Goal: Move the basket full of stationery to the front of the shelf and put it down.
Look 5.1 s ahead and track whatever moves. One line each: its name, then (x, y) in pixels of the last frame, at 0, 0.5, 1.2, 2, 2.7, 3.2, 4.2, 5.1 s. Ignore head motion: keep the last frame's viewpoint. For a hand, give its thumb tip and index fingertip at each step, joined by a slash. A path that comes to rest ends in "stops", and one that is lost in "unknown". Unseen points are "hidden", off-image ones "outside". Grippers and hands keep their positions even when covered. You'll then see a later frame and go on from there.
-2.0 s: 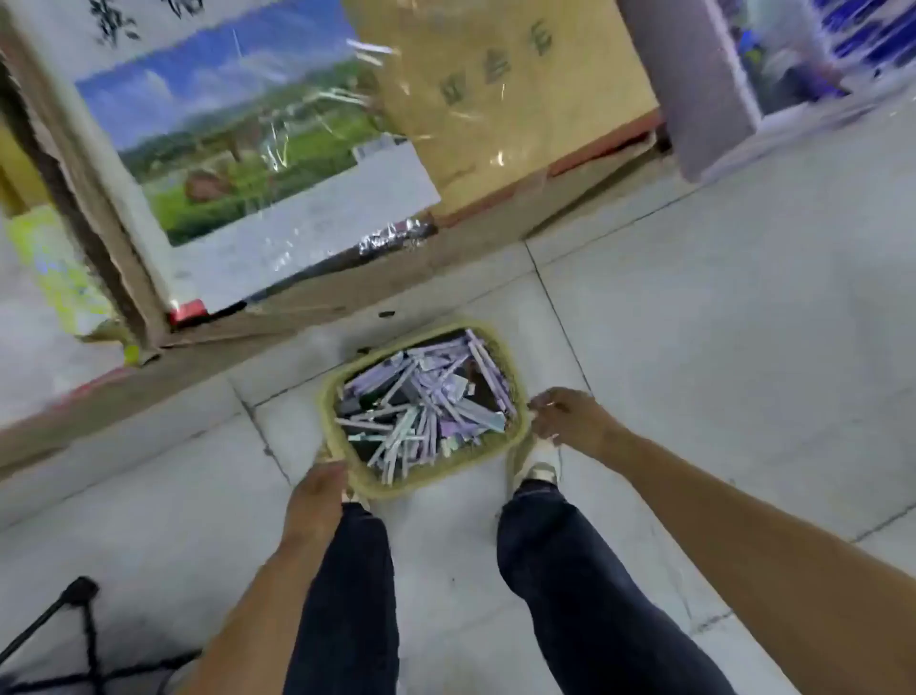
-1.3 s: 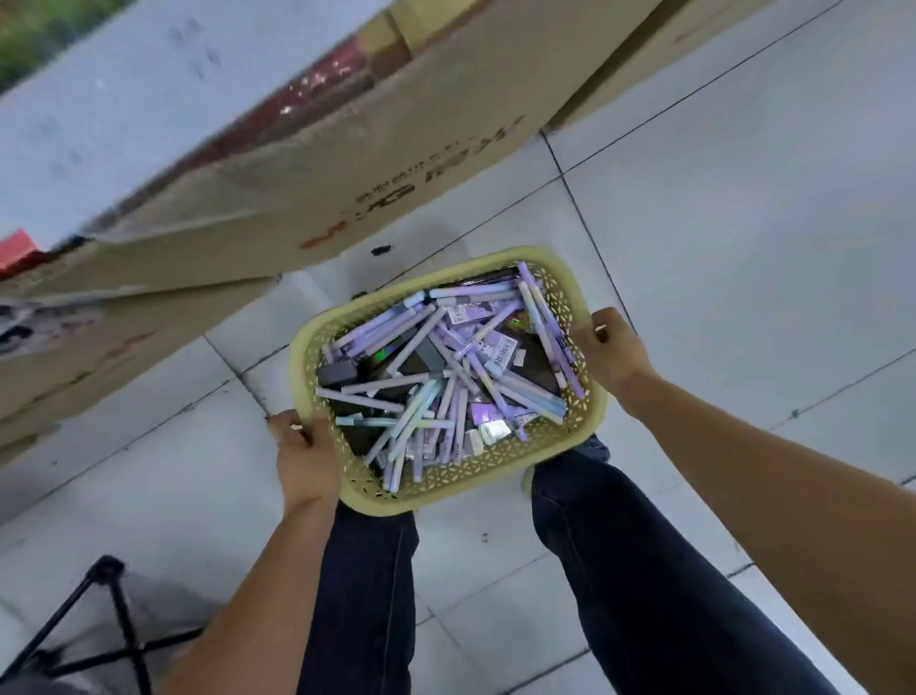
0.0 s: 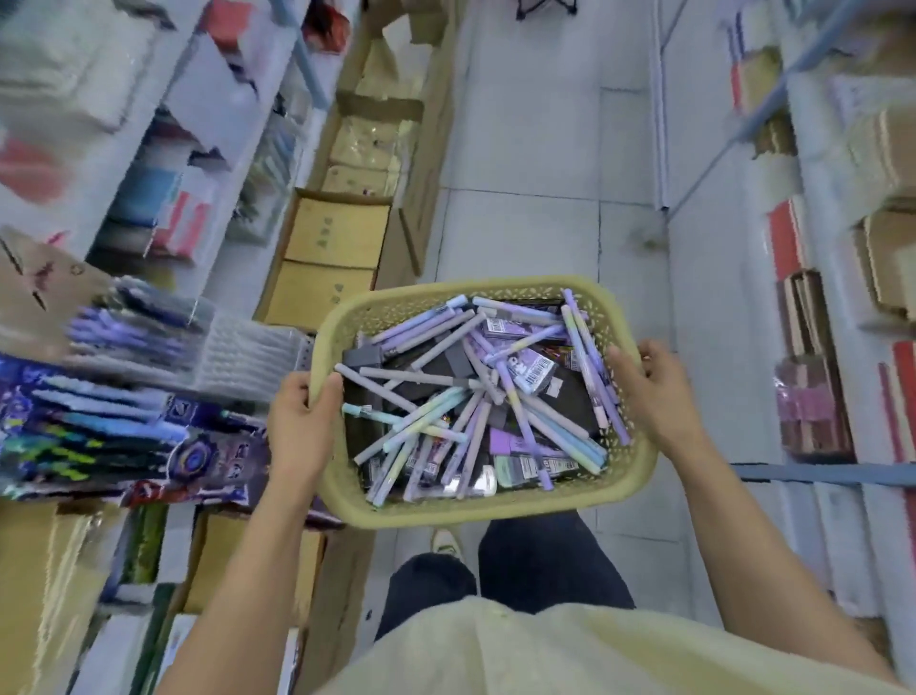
yellow basket of stationery: (484, 401) (561, 139) outside outside outside outside outside outside
left hand: (334, 374)/(331, 392) (444, 96)/(441, 106) outside outside outside outside outside outside
right hand: (610, 347)/(615, 366) (678, 126)/(680, 145) outside outside outside outside outside outside

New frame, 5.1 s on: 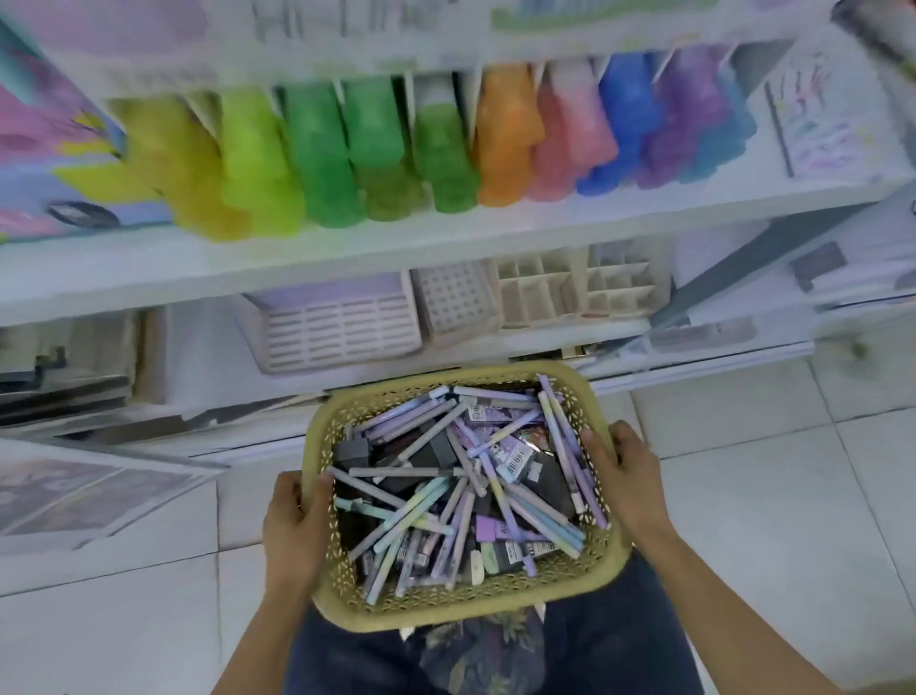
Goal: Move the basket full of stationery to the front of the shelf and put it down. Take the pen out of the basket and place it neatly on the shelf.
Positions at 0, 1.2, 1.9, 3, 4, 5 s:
yellow basket of stationery: (467, 494) (457, 464) (456, 474) (456, 474) (456, 474) hidden
purple gradient pen: hidden hidden hidden (458, 426) (484, 411) (499, 333)
pink gradient pen: hidden hidden hidden (451, 443) (437, 443) (414, 359)
mint gradient pen: hidden hidden hidden (442, 446) (411, 458) (387, 377)
mint gradient pen: hidden hidden hidden (442, 469) (417, 469) (398, 387)
left hand: (325, 471)/(322, 489) (396, 456)/(391, 463) (439, 467)/(433, 455) (440, 466)/(450, 470) (432, 453)/(442, 455) (416, 381)/(424, 371)
right hand: (588, 432)/(597, 455) (510, 436)/(517, 446) (486, 440)/(494, 429) (449, 435)/(445, 443) (481, 429)/(480, 425) (481, 328)/(480, 321)

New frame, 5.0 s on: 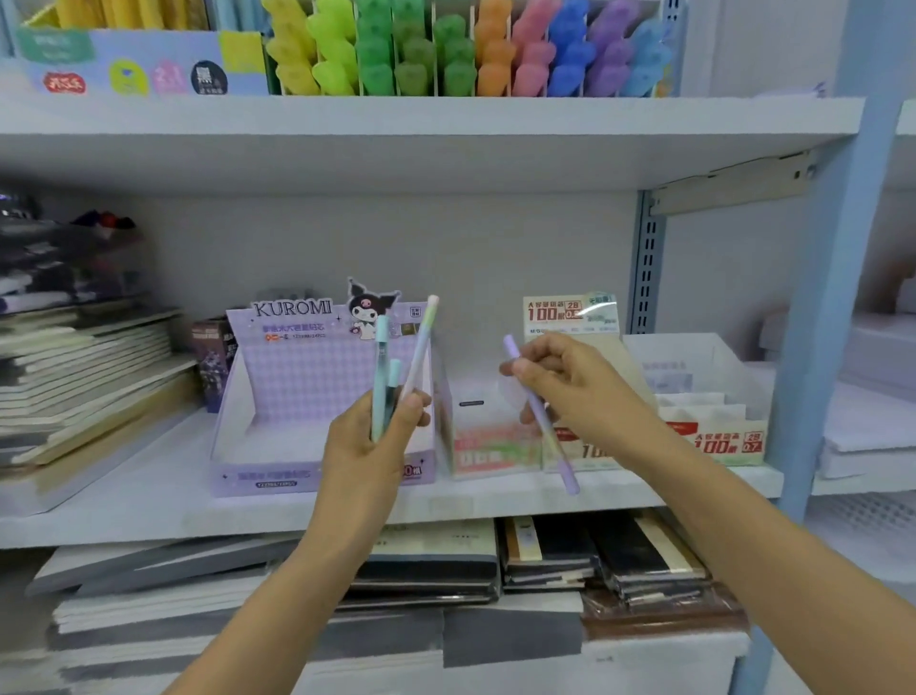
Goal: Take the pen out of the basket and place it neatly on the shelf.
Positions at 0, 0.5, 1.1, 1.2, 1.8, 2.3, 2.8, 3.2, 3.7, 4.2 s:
purple gradient pen: (541, 416) (524, 315) (458, 350) (460, 351) (450, 367) (447, 359) stops
pink gradient pen: (419, 351) (416, 316) (411, 307) (410, 310) (403, 316) (436, 335) (444, 342) (479, 365) (485, 333) (469, 358)
mint gradient pen: (379, 384) (377, 333) (367, 320) (365, 321) (352, 328) (377, 326) (369, 292) (435, 292) (406, 331) (384, 333)
mint gradient pen: (391, 416) (391, 373) (380, 356) (379, 357) (366, 366) (388, 364) (391, 353) (435, 344) (412, 377) (394, 375)
left hand: (418, 390)/(432, 405) (404, 346)/(425, 366) (401, 336)/(417, 346) (399, 337)/(414, 347) (393, 345)/(405, 358) (423, 355)/(418, 374) (437, 305)/(440, 314) (489, 329)/(482, 335) (415, 353)/(448, 353) (402, 356)/(432, 356)
right hand: (511, 363)/(510, 367) (527, 271)/(522, 270) (472, 327)/(474, 322) (472, 325)/(472, 320) (449, 314)/(456, 316) (452, 292)/(444, 285) (473, 366)/(465, 371) (478, 298)/(468, 294) (501, 289)/(498, 286) (473, 313)/(473, 313)

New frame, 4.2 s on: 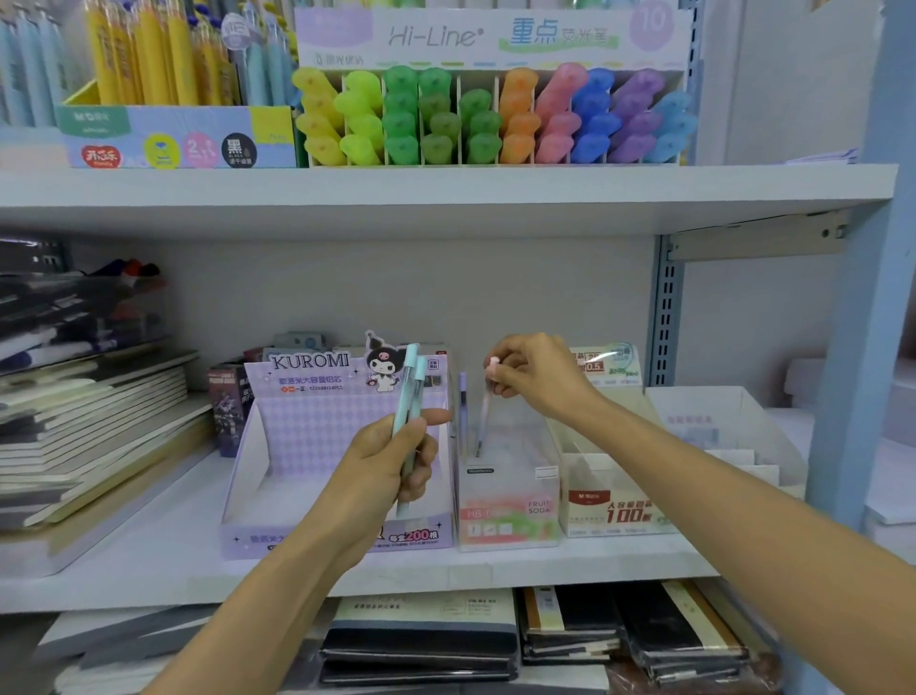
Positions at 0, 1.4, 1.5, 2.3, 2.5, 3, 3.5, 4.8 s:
mint gradient pen: (404, 401) (515, 350) (525, 354) (499, 403) (494, 405) (490, 415) stops
mint gradient pen: (411, 434) (427, 394) (421, 392) (437, 431) (434, 434) (438, 433) (510, 364) (506, 424)
left hand: (420, 415)/(450, 414) (442, 405)/(455, 411) (437, 402)/(442, 413) (437, 430)/(445, 423) (435, 430)/(447, 426) (433, 428)/(457, 429) (461, 422)/(466, 395) (487, 519)/(486, 457)
right hand: (491, 364)/(490, 364) (558, 305)/(545, 302) (562, 309)/(548, 308) (509, 360)/(501, 361) (500, 365)/(500, 356) (491, 364)/(491, 356) (537, 316)/(528, 316) (524, 387)/(513, 385)

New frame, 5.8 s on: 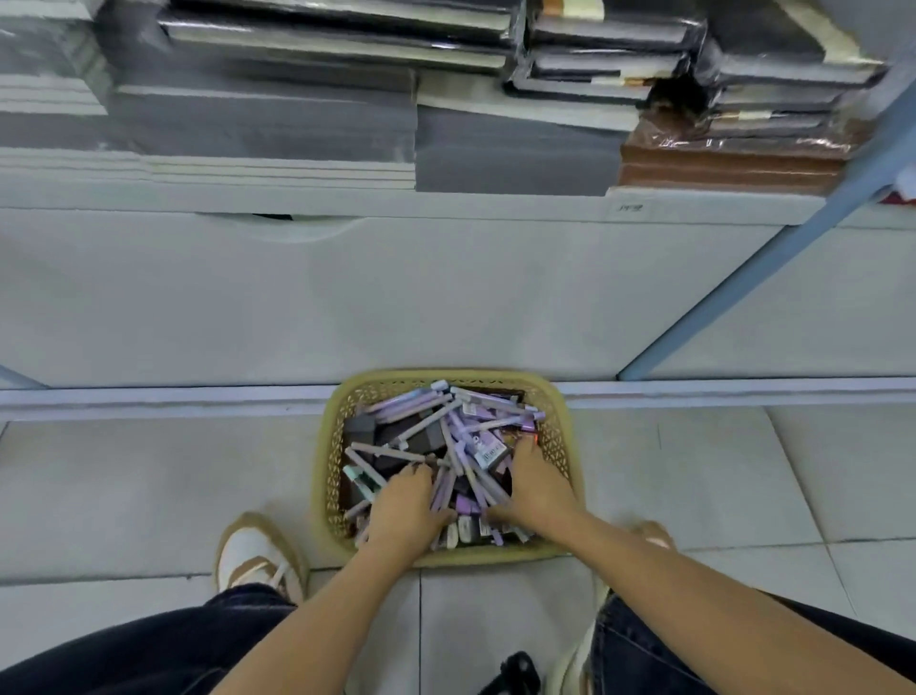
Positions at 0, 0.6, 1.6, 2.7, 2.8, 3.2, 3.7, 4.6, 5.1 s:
light blue pen: hidden (494, 459) (452, 450) (462, 445) (471, 427) outside hidden hidden hidden
bunch of pastel pens: hidden (436, 456) (417, 429) (431, 393) (428, 376) outside hidden hidden hidden
left hand: (455, 505)/(429, 479) (436, 472)/(418, 493) (439, 420)/(437, 449) (458, 391)/(452, 425) (461, 371)/(453, 406) outside/(454, 73) unknown
right hand: (479, 515)/(520, 447) (501, 481)/(510, 488) (443, 454)/(427, 446) (454, 369)/(463, 371) (454, 351)/(459, 351) outside unknown

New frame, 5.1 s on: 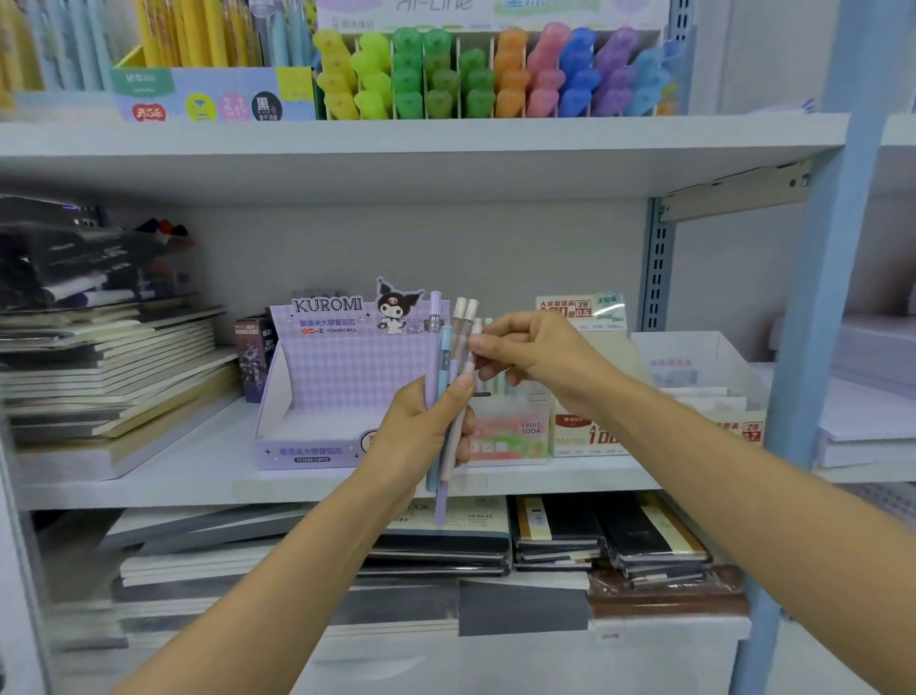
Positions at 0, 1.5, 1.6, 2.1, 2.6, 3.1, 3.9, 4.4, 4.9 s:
pale pink pen: (459, 401) (470, 349) (471, 348) (480, 346) (471, 363) stops
pale pink pen: (462, 351) (411, 367) (414, 367) (419, 364) (432, 360) (486, 315) (493, 356) (493, 361) (482, 361)
bunch of pastel pens: (441, 394) (378, 409) (378, 407) (379, 404) (390, 403) (400, 403) (403, 407) (418, 395) (416, 375)
left hand: (468, 371)/(475, 398) (396, 380)/(418, 391) (395, 380)/(418, 391) (397, 377)/(418, 383) (409, 375)/(429, 384) (423, 372)/(442, 379) (421, 388)/(442, 384) (437, 380)/(454, 372) (433, 364)/(445, 352)
right hand: (467, 339)/(470, 345) (481, 315)/(481, 316) (479, 311)/(479, 315) (488, 311)/(486, 312) (475, 325)/(473, 320) (530, 264)/(519, 266) (506, 309)/(497, 312) (494, 320)/(492, 323) (486, 325)/(484, 315)

